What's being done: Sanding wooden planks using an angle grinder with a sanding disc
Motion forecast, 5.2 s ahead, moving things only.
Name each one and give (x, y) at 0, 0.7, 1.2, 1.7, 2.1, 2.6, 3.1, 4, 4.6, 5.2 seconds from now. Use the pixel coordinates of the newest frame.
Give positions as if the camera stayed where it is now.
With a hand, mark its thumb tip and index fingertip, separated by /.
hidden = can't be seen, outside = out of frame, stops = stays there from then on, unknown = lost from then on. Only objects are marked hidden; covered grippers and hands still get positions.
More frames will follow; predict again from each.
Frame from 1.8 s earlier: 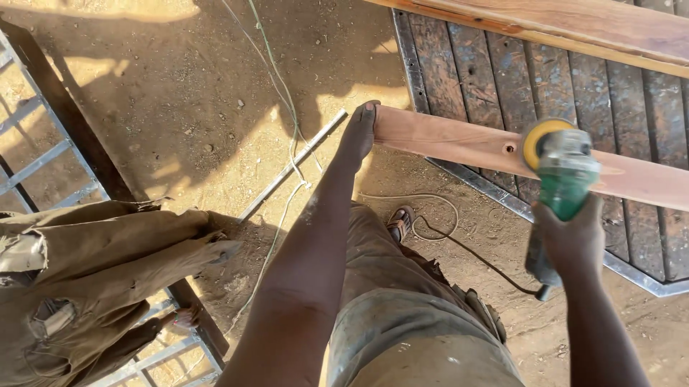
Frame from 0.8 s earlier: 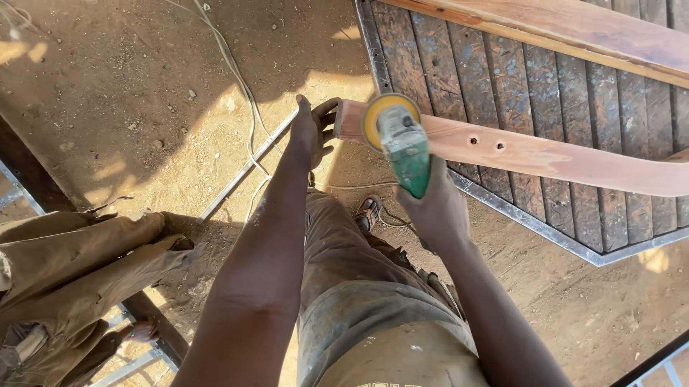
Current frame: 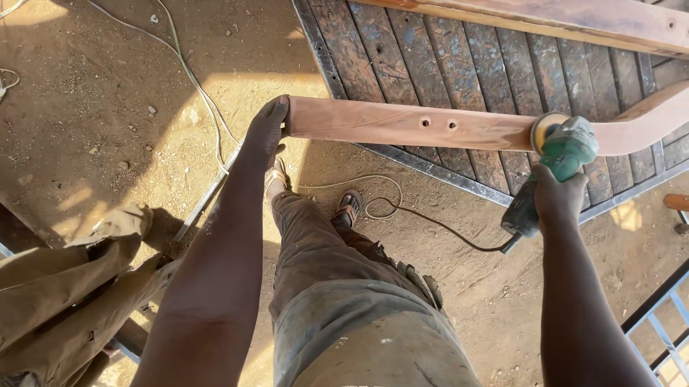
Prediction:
green angle grinder with yellow sanding disc: (556, 167) (460, 175) (460, 176) (452, 167) (480, 168) (342, 149) (333, 152) (524, 179) (391, 166) (423, 183)
curved wooden plank: (522, 132) (537, 136) (530, 135) (531, 133) (531, 137) (520, 138) (522, 134) (538, 134) stops
left hand: (284, 98)/(291, 99) (285, 96)/(286, 94) (287, 92)/(287, 91) (287, 92)/(288, 91) (287, 95)/(289, 94) (235, 93)/(295, 97) (234, 95)/(295, 98) (302, 98)/(288, 95) (288, 99)/(283, 102) (264, 79)/(285, 103)
right hand: (536, 167)/(564, 175) (436, 192)/(469, 177) (437, 191)/(467, 182) (432, 185)/(462, 166) (453, 175)/(487, 173) (339, 179)/(359, 154) (327, 184)/(353, 152) (494, 187)/(529, 188) (385, 196)/(416, 163) (398, 198)/(440, 182)

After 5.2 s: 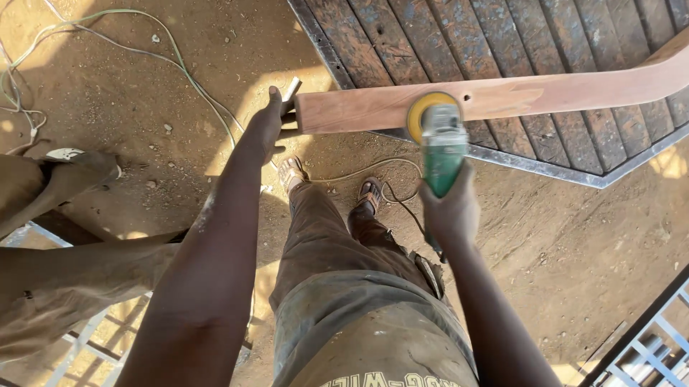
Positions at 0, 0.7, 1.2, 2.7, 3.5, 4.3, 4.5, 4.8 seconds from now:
green angle grinder with yellow sanding disc: (442, 163) (441, 148) (357, 116) (684, 120) (672, 118) (634, 106) outside (604, 120)
curved wooden plank: (554, 92) (526, 81) (537, 76) (578, 92) (578, 89) (566, 90) (577, 90) (577, 89)
left hand: (270, 84)/(294, 104) (243, 75)/(299, 101) (244, 77)/(298, 102) (443, 120)/(406, 84) (446, 116)/(407, 90) stops
right hand: (419, 182)/(460, 159) (419, 159)/(458, 152) (344, 147)/(382, 120) (664, 128)/outside (645, 132)/(683, 124) (616, 127)/(646, 113) (675, 124)/outside (586, 142)/(616, 126)

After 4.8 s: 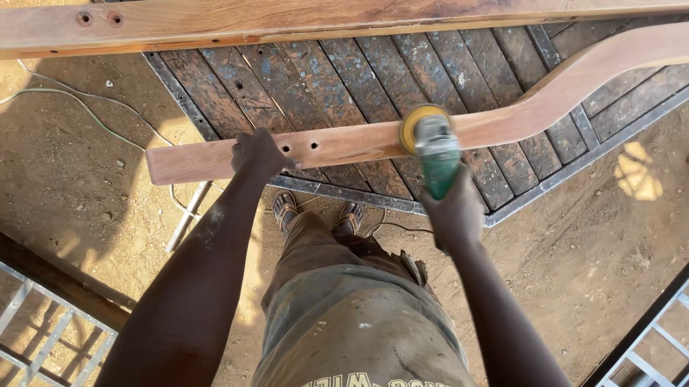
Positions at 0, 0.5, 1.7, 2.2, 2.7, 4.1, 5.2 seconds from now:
green angle grinder with yellow sanding disc: (438, 168) (483, 174) (488, 188) (435, 190) (417, 187) (369, 207) (489, 191)
curved wooden plank: (428, 134) (425, 135) (425, 136) (427, 133) (425, 136) (398, 145) (418, 140)
left hand: (299, 165)/(261, 138) (300, 162)/(264, 139) (297, 162)/(262, 140) (299, 166)/(263, 138) (283, 167)/(264, 150) (184, 171)/(159, 150) (185, 171)/(161, 151)
right hand: (421, 190)/(453, 173) (461, 189)/(498, 176) (465, 199)/(503, 192) (419, 213)/(454, 191) (398, 209)/(431, 193) (354, 231)/(390, 207) (467, 198)/(504, 192)

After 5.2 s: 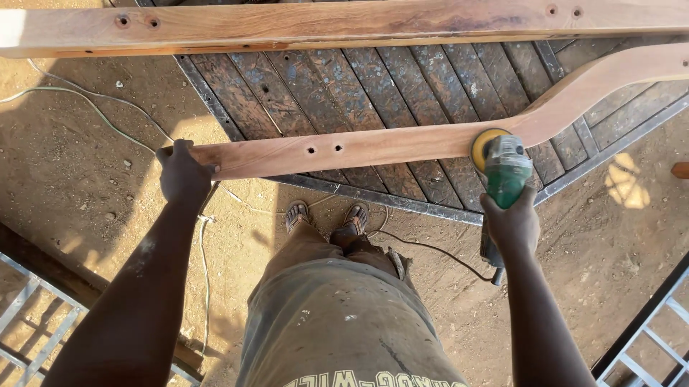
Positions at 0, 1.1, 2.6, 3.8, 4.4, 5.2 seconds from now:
green angle grinder with yellow sanding disc: (504, 190) (479, 176) (330, 184) (351, 199) (205, 181) (343, 206)
curved wooden plank: (447, 140) (438, 143) (414, 139) (399, 141) stops
left hand: (214, 168)/(192, 148) (217, 168)/(193, 145) (192, 159)/(175, 142) (115, 142)/(176, 157) (102, 146)/(168, 158) (108, 143)/(174, 158)
right hand: (484, 197)/(517, 192) (458, 182)/(493, 176) (322, 218)/(351, 193) (328, 212)/(366, 199) (202, 211)/(230, 171) (321, 216)/(363, 201)

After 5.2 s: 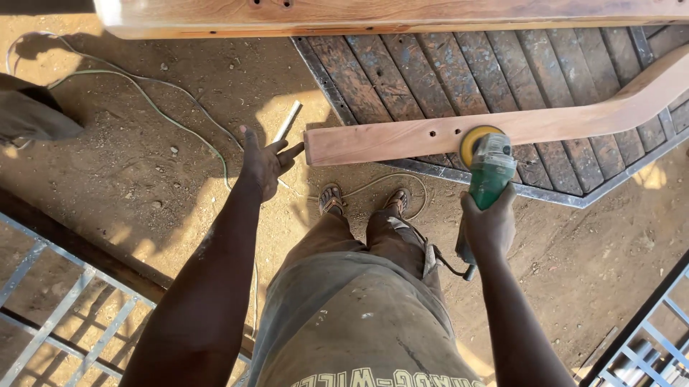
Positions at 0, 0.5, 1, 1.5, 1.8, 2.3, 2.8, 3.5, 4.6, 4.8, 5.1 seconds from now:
green angle grinder with yellow sanding disc: (486, 187) (385, 188) (540, 159) outside outside (672, 126) (650, 139) outside (633, 168) outside (646, 154)
curved wooden plank: (544, 126) (544, 126) (570, 120) (585, 117) (604, 119) (606, 119) (603, 120) (597, 120) (610, 120) (601, 121) (600, 122)
left hand: (243, 128)/(285, 143) (241, 131)/(286, 140) (381, 142)/(365, 140) (503, 136)/(479, 122) (522, 142)/(483, 124) (522, 142)/(482, 126) (521, 143)/(477, 125) stops
right hand: (464, 197)/(506, 182) (383, 217)/(405, 180) (523, 174)/(554, 160) (676, 138)/outside (681, 135)/outside (666, 150)/(687, 124) (646, 166)/(665, 139) (682, 156)/outside (633, 196)/(648, 164) (677, 171)/outside (639, 180)/(658, 155)

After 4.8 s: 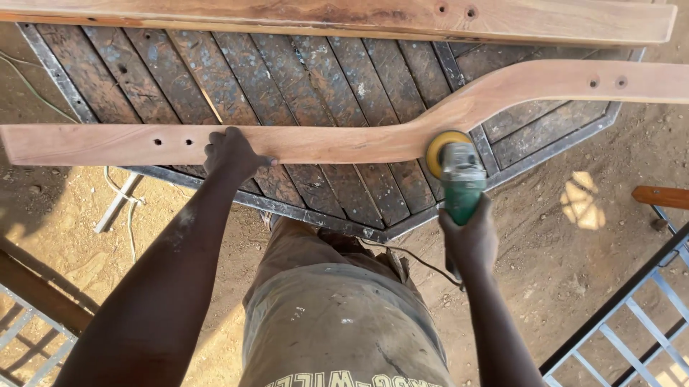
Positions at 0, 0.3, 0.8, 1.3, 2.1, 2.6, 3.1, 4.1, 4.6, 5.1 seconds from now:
green angle grinder with yellow sanding disc: (460, 196) (408, 189) (459, 189) (373, 194) (366, 180) (392, 178) (449, 192) (274, 199) (247, 182) (309, 184)
curved wooden plank: (332, 145) (330, 146) (331, 145) (331, 142) (322, 142) stops
left hand: (278, 160)/(233, 137) (279, 159)/(232, 136) (277, 159)/(233, 139) (264, 161)/(222, 136) (264, 160)/(220, 138) (263, 161)/(221, 140) (251, 157)/(221, 138) (59, 135)/(31, 114) stops
right hand: (438, 213)/(476, 196) (394, 219)/(426, 192) (437, 207)/(477, 191) (368, 226)/(397, 193) (360, 213)/(388, 180) (373, 204)/(409, 182) (424, 208)/(466, 193) (248, 225)/(292, 203) (222, 211)/(262, 193) (283, 205)/(328, 183)

